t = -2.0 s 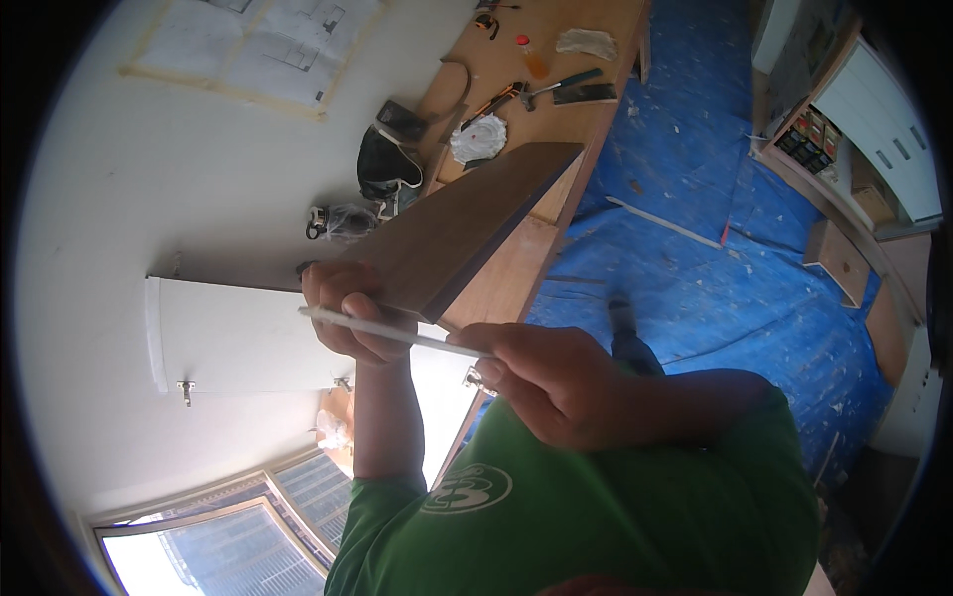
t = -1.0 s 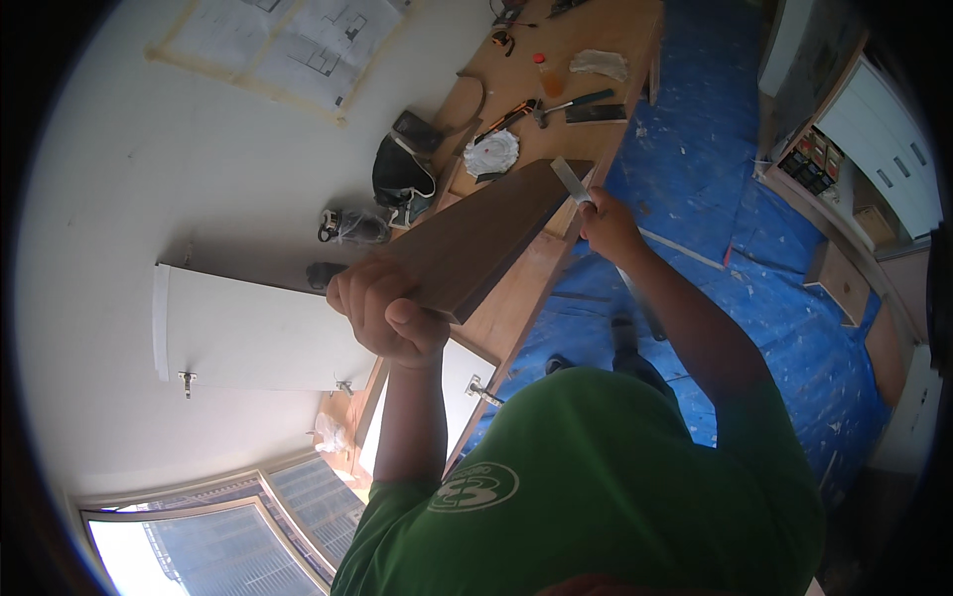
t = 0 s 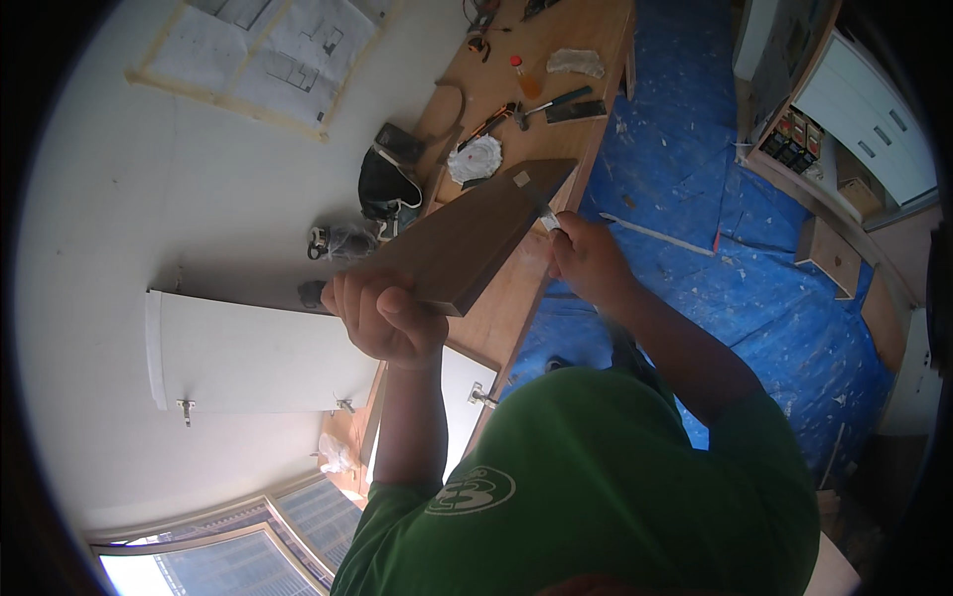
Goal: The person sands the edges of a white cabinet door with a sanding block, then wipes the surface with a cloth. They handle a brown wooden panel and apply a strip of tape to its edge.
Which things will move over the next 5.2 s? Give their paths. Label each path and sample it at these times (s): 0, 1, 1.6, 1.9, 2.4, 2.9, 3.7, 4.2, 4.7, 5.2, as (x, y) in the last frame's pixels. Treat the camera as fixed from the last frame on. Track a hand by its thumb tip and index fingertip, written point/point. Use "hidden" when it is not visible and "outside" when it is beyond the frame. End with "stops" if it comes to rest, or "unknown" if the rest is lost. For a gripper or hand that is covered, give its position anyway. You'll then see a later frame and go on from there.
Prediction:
brown wooden panel: (465, 238) (465, 230) (462, 233) (462, 230) (460, 235) (464, 223) (476, 223) (475, 212) stops
flat metal file: (546, 215) (537, 212) (539, 207) (507, 245) (522, 231) (452, 290) (425, 312) (461, 267) (535, 201) (512, 217)
left hand: (385, 293)/(409, 288) (368, 272)/(403, 270) (365, 281)/(399, 277) (364, 275)/(399, 270) (365, 280)/(397, 277) (367, 286)/(395, 279) (354, 296)/(387, 285) (344, 281)/(380, 280) (334, 282)/(372, 281) (340, 273)/(379, 274)
right hand: (553, 242)/(552, 244) (542, 236)/(550, 242) (551, 233)/(549, 237) (516, 272)/(526, 278) (505, 256)/(499, 243) (453, 315)/(452, 298) (446, 336)/(469, 321) (477, 285)/(482, 275) (535, 215)/(539, 231) (515, 236)/(524, 237)

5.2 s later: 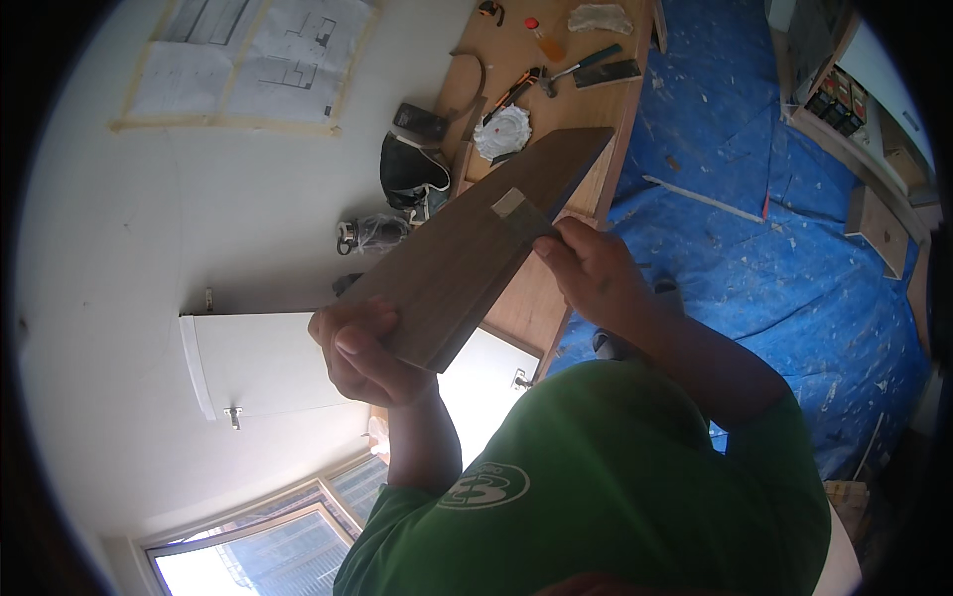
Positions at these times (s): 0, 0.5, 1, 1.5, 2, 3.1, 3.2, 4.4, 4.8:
brown wooden panel: (474, 244) (469, 256) (477, 255) (481, 261) (482, 269) (494, 267) (494, 266) (486, 277) (479, 274)
flat metal file: (533, 226) (564, 200) (430, 351) (537, 235) (527, 261) (461, 390) (447, 398) (588, 228) (544, 270)
left hand: (335, 342)/(384, 320) (345, 342)/(392, 322) (339, 330)/(390, 319) (343, 329)/(391, 321) (345, 332)/(395, 323) (364, 359)/(404, 344) (367, 360)/(405, 343) (382, 366)/(413, 350) (382, 370)/(419, 353)
right hand: (537, 249)/(548, 247) (567, 223)/(573, 233) (478, 383)/(479, 369) (541, 264)/(547, 269) (534, 305)/(536, 299) (477, 376)/(465, 354) (469, 384)/(452, 368) (574, 232)/(584, 251) (539, 291)/(549, 302)

